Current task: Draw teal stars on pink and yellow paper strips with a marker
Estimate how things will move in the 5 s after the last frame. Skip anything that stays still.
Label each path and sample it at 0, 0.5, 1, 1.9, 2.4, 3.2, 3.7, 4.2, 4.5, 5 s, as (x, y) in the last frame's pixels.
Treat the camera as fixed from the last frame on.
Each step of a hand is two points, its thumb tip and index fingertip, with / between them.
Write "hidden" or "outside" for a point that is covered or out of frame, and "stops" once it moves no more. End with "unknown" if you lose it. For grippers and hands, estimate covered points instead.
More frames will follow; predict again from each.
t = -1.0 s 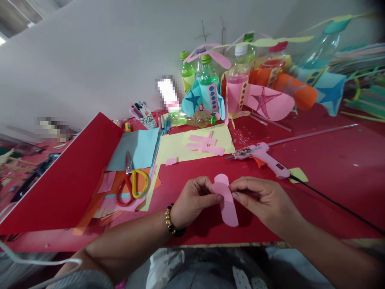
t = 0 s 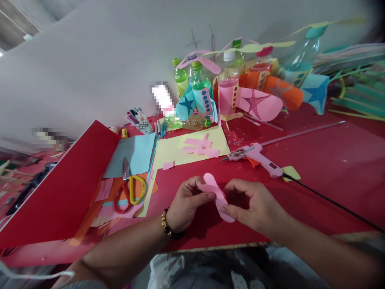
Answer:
pink rounded paper strip: (218, 197) (220, 195) (219, 194) (218, 193) (218, 194) (220, 196) (220, 197) (224, 200) stops
left hand: (216, 195)/(205, 195) (219, 203)/(205, 181) (219, 197)/(211, 197) (219, 196)/(209, 199) (218, 196)/(209, 198) (218, 197)/(209, 199) (217, 197)/(208, 198) (224, 207)/(213, 176) (221, 202)/(213, 177) (222, 203)/(214, 179)
right hand: (221, 207)/(226, 203) (230, 197)/(231, 204) (232, 198)/(229, 203) (228, 197)/(222, 199) (228, 196)/(222, 198) (226, 197)/(223, 202) (224, 197)/(224, 206) (223, 195)/(227, 206) (220, 198)/(225, 208) (221, 205)/(220, 206)

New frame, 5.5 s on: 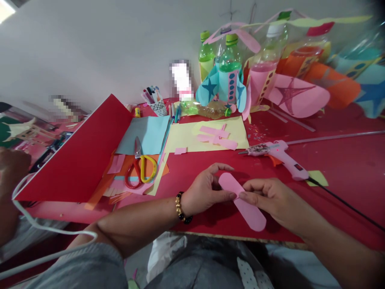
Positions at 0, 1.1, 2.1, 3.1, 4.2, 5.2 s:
pink rounded paper strip: (240, 198) (239, 187) (243, 193) (235, 183) (237, 190) (238, 192)
left hand: (240, 197)/(233, 172) (240, 196)/(235, 181) (225, 174)/(225, 179) (234, 181)/(231, 179) (237, 186)/(236, 186) (239, 189)/(234, 191)
right hand: (238, 197)/(244, 204) (245, 191)/(246, 192) (257, 193)/(252, 198) (235, 193)/(233, 185) (244, 187)/(245, 194) unknown

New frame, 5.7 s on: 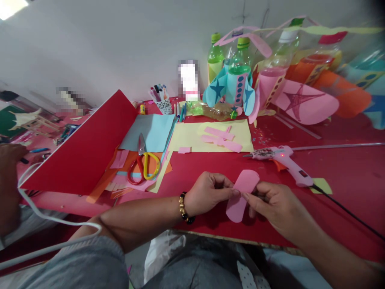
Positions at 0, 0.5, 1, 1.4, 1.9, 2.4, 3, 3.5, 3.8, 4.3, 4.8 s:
right hand: (241, 194)/(248, 207) (241, 196)/(245, 206) (243, 196)/(250, 206) (244, 195)/(248, 206) (258, 181)/(253, 196) (244, 195)/(242, 200) (246, 197)/(243, 200) (247, 196)/(243, 200) (246, 197)/(243, 200) (245, 198)/(246, 203) (244, 196)/(243, 201)

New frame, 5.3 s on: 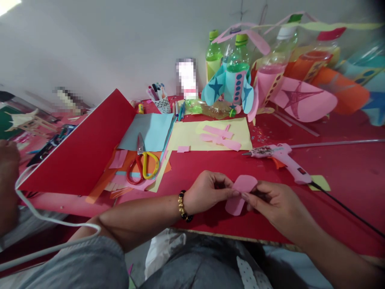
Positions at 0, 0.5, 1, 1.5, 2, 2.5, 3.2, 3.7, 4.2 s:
pink rounded paper strip: (240, 194) (239, 194) (239, 193) (237, 189) stops
left hand: (244, 194)/(235, 194) (243, 194)/(234, 196) (244, 192)/(233, 195) (233, 173)/(224, 173) (238, 226)/(244, 190) (233, 204)/(242, 184) (232, 185)/(237, 172) (233, 185)/(237, 171) (236, 185)/(233, 178)
right hand: (242, 193)/(241, 198) (240, 195)/(244, 204) (243, 193)/(244, 200) (252, 180)/(253, 188) (255, 190)/(254, 192) (251, 194)/(242, 186) (257, 196)/(246, 191) (256, 200)/(240, 191) (252, 202)/(255, 212)

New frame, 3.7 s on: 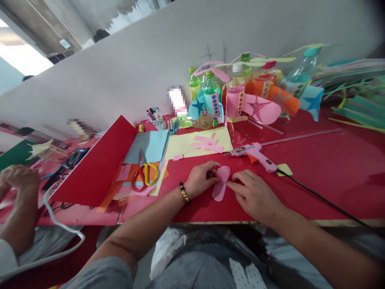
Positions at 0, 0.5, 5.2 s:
right hand: (237, 190)/(224, 185) (230, 190)/(235, 198) (232, 191)/(234, 196)

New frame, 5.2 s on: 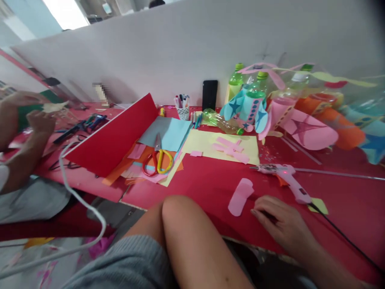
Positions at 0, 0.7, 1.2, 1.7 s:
pink rounded paper strip: (241, 197) (241, 197) (236, 197) (225, 190)
right hand: (250, 207)/(251, 213) (250, 208)/(252, 214) (250, 206)/(242, 199) (252, 211)/(245, 195)

